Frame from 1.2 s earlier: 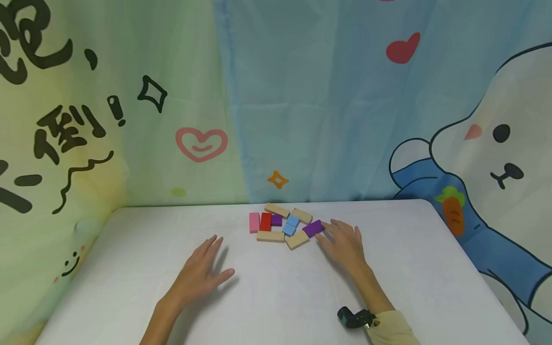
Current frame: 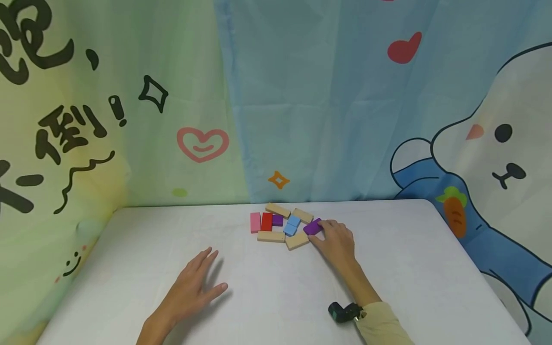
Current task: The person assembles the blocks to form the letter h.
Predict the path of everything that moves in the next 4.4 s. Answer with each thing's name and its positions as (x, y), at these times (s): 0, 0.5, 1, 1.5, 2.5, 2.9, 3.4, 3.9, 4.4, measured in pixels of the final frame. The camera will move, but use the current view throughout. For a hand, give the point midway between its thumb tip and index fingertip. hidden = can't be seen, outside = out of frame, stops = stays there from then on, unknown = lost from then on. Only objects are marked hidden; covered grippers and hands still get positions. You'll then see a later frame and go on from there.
purple rectangular block: (313, 227) (314, 227) (315, 227) (318, 223) (244, 273) (227, 300) (217, 317) (215, 322) (215, 323)
left hand: (231, 264) (228, 268) (228, 271) (228, 279) (221, 287) (220, 298) (221, 309) (224, 314) (227, 317)
right hand: (320, 227) (320, 228) (321, 227) (325, 222) (253, 272) (237, 297) (227, 315) (227, 314) (259, 267)

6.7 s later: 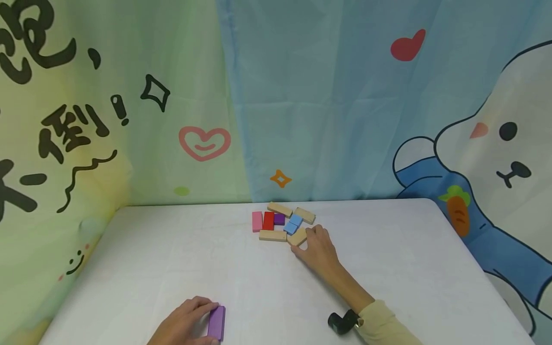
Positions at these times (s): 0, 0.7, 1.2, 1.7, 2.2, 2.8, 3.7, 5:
plain wooden block: (298, 237) (299, 236) (293, 246) (259, 272) (238, 287) (223, 290) stops
left hand: (228, 317) (228, 318) (228, 318) (229, 318) (229, 317) (225, 310) (229, 315) (231, 300)
right hand: (305, 239) (306, 238) (298, 244) (266, 268) (245, 284) (232, 287) (229, 291) (243, 273)

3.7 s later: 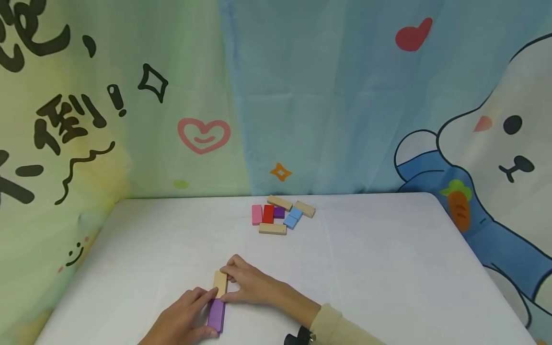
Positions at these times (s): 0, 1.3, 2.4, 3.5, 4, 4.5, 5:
light blue square block: (291, 221) (291, 221) (291, 221) (291, 219) (280, 216) (251, 238) (225, 260)
left hand: (228, 307) (231, 292) stops
right hand: (229, 283) (243, 265) (293, 223) (298, 219) (286, 217) (261, 239) (236, 259)

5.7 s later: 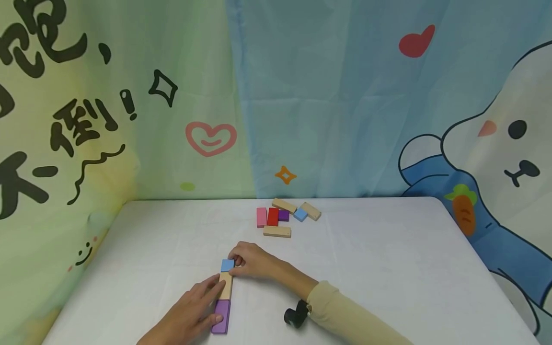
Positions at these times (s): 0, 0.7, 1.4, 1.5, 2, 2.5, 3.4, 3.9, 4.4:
right hand: (238, 265) (238, 265) (238, 265) (238, 265) (240, 261) (271, 234) (279, 218) (281, 217) (280, 212)

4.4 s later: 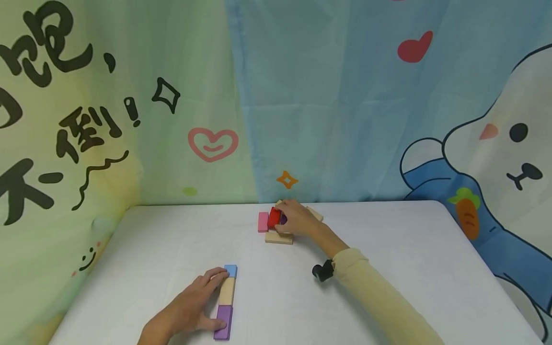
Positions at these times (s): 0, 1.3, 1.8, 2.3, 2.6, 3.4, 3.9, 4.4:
red rectangular block: (274, 218) (232, 254) stops
right hand: (282, 216) (242, 252) (240, 252) (242, 252) (241, 252) (250, 243) (267, 224) (268, 220)

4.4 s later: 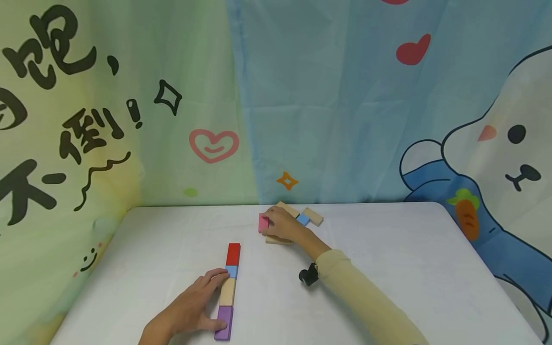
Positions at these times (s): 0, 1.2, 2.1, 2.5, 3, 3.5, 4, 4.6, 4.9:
pink rectangular block: (263, 223) (263, 222) (240, 227) (230, 232) (234, 233) stops
right hand: (269, 221) (269, 221) (247, 227) (236, 232) (241, 232) (242, 233) stops

